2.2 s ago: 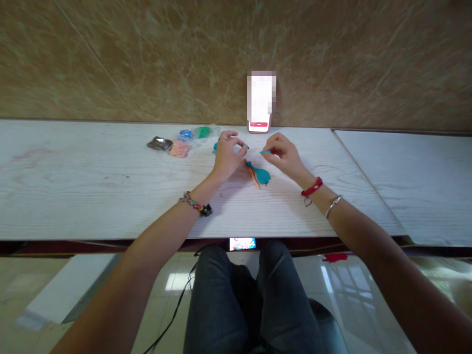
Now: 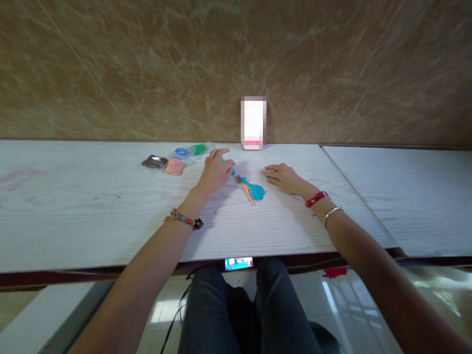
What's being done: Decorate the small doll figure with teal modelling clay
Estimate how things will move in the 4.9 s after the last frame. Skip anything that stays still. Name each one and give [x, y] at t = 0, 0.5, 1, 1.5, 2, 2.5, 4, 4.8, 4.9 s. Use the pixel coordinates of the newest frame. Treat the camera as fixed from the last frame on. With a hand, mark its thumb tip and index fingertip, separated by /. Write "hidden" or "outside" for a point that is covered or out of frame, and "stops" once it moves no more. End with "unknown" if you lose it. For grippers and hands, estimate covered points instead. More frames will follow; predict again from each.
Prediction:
small teal clay strip: [268, 177] hidden hidden hidden [273, 178] [275, 183] hidden [272, 174] [271, 175]
right hand: [268, 177]/[262, 173] [267, 173]/[263, 174] [267, 177]/[261, 176] [272, 176]/[265, 173] [274, 182]/[265, 174] [276, 186]/[266, 181] [269, 185]/[265, 173] [272, 177]/[266, 174] [272, 178]/[266, 173]

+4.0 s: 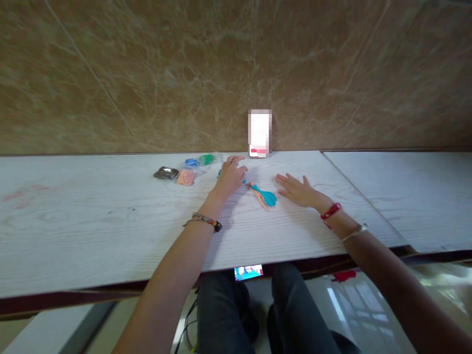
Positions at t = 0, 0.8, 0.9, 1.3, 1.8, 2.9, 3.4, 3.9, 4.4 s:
left hand: [242, 172]/[247, 173] [243, 172]/[249, 173] [243, 172]/[248, 173] [236, 179]/[240, 179] [235, 179]/[236, 176] [234, 177]/[233, 177] [235, 175]/[235, 175] [236, 177]/[237, 175] [238, 178]/[239, 177]
right hand: [279, 191]/[273, 180] [280, 184]/[274, 180] [281, 184]/[274, 180] [279, 185]/[273, 178] [280, 184]/[272, 184] [282, 179]/[277, 178] [278, 179]/[270, 181] stops

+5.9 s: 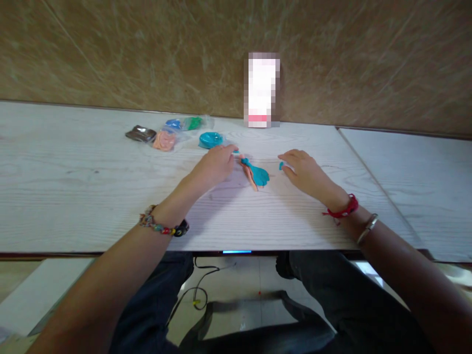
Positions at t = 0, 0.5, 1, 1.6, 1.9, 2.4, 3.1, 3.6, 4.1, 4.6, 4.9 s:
small doll in teal clay dress: [256, 174] [253, 173] [254, 172] [243, 153] [238, 152] [239, 152] [245, 150] [246, 151] [250, 159] [249, 164] [249, 164]
left hand: [233, 155]/[240, 151] [239, 159]/[242, 146] [234, 155]/[237, 140] [237, 143]/[243, 140] [235, 142]/[242, 140] [226, 154]/[232, 143] [237, 167]/[239, 162] [236, 169]/[241, 162] [226, 163]/[229, 153] [159, 143]/[162, 152] [150, 139]/[154, 142]
right hand: [283, 166]/[274, 161] [254, 164]/[245, 159] [247, 160]/[247, 149] [242, 146]/[241, 118] [240, 146]/[238, 116] [237, 148]/[238, 112] [241, 145]/[243, 109] [240, 146]/[242, 114] [251, 149]/[256, 134] [248, 141]/[249, 135] [193, 128]/[189, 126]

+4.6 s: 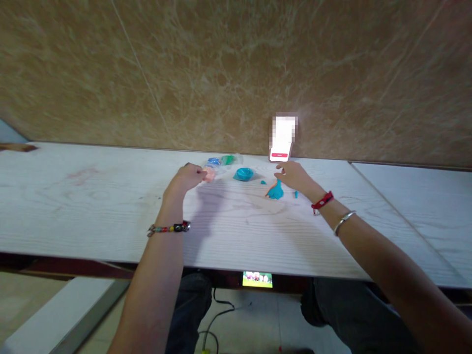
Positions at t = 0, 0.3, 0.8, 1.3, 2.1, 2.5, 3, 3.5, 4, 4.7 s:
bag of blue clay: [213, 161] [213, 161] [213, 161] [213, 161] [213, 161] [213, 161] [213, 161] [214, 164] [267, 181] [261, 180]
bag of dark brown clay: [195, 169] [195, 169] [191, 168] [192, 168] [186, 165] stops
left hand: [206, 175]/[205, 182] [199, 172]/[199, 174] [198, 173]/[195, 173] [191, 172]/[192, 169] [209, 175]/[206, 165] [213, 176]/[206, 166] [205, 174]/[205, 170] [202, 172]/[199, 159] [228, 169]/[230, 163] [254, 183]/[255, 174]
right hand: [275, 173]/[274, 168] [231, 163]/[227, 162] [221, 163]/[217, 165] [215, 167]/[213, 167] [239, 158]/[235, 155] [239, 160]/[235, 160] [218, 164]/[221, 167] [224, 152]/[220, 150] [278, 171]/[280, 163] [275, 169]/[276, 162]

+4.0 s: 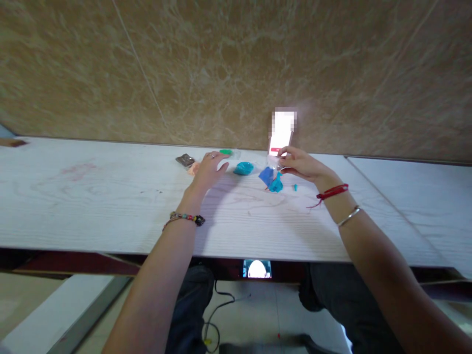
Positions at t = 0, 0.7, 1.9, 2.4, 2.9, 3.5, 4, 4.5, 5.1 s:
small teal clay ball: [264, 175] [264, 175] [264, 175] [263, 174] [269, 159] [249, 180] stops
bag of blue clay: [267, 175] [262, 174] [242, 169] [222, 166] [222, 170] [224, 169] [240, 164] [245, 168] [248, 172]
left hand: [228, 164]/[230, 158] [254, 177]/[255, 169] [244, 175]/[243, 160] [222, 170]/[217, 159] [225, 172]/[219, 162] [222, 175]/[220, 160] [238, 170]/[240, 155] [242, 174]/[245, 160] [247, 179]/[251, 166]
right hand: [278, 165]/[280, 157] [274, 163]/[276, 156] [268, 163]/[262, 158] [263, 176]/[261, 177] [269, 162]/[263, 160] [261, 173]/[254, 173] [261, 162]/[254, 159] [257, 164]/[257, 160] [259, 171]/[255, 172]

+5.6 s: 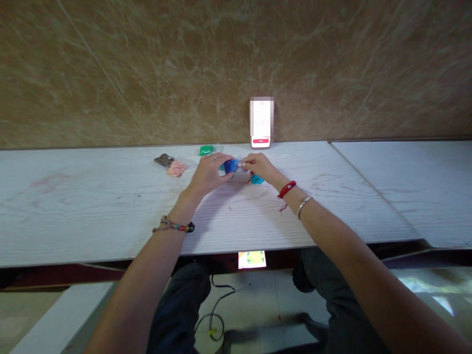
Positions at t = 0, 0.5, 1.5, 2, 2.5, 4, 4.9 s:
bag of blue clay: [230, 166] [232, 167] [199, 163] stops
small piece of blue clay: hidden hidden [273, 171] hidden hidden [277, 190] [277, 191]
left hand: [232, 172]/[234, 161] [235, 172]/[236, 163] [203, 166]/[195, 155] [223, 162]/[220, 150] [229, 165]/[231, 158] [232, 169]/[236, 166] [234, 174]/[238, 171]
right hand: [240, 166]/[240, 172] [239, 165]/[240, 170] [269, 168]/[271, 168] [271, 191]/[272, 193] [275, 188]/[269, 191] [283, 200]/[275, 192] [279, 193]/[272, 194]

